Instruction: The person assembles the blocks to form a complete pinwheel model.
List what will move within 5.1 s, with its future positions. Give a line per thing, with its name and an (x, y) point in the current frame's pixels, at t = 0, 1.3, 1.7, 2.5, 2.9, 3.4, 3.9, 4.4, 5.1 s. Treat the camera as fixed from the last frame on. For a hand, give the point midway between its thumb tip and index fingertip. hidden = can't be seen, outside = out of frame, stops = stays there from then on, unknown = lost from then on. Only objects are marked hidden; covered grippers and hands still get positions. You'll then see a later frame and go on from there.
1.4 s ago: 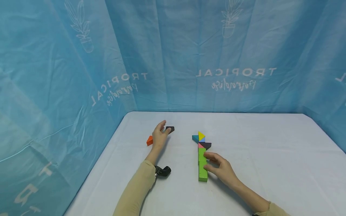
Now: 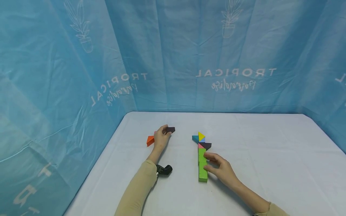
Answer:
dark purple triangular block: (170, 130) (186, 134) (189, 138) (189, 140) (190, 141) (191, 140) stops
left hand: (166, 128) (182, 132) (185, 135) (186, 137) (186, 138) (185, 138) (187, 138) (179, 133) (152, 126)

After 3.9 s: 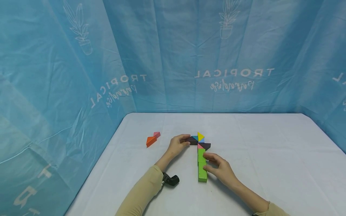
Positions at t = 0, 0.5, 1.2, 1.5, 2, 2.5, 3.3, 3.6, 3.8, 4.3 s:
pink triangular block: (157, 134) (157, 134) (157, 134) (157, 134) (156, 135) (157, 132) (181, 134) (188, 139) (190, 143) (191, 148)
left hand: (186, 138) (179, 133) (151, 127) (152, 131) (153, 133) (153, 129) (177, 131) (185, 136) (187, 140) (189, 145)

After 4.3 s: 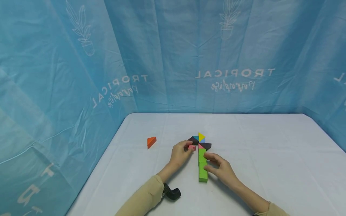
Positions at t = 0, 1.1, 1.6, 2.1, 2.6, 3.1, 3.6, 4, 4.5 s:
left hand: (190, 145) (189, 145) (189, 145) (190, 145) (190, 144) (185, 139) (161, 131) (146, 134) (147, 140)

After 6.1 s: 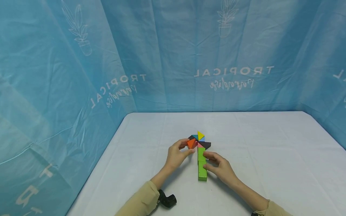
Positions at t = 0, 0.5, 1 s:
orange triangular block: (191, 143) (192, 150) (193, 152)
left hand: (188, 145) (190, 151) (187, 152)

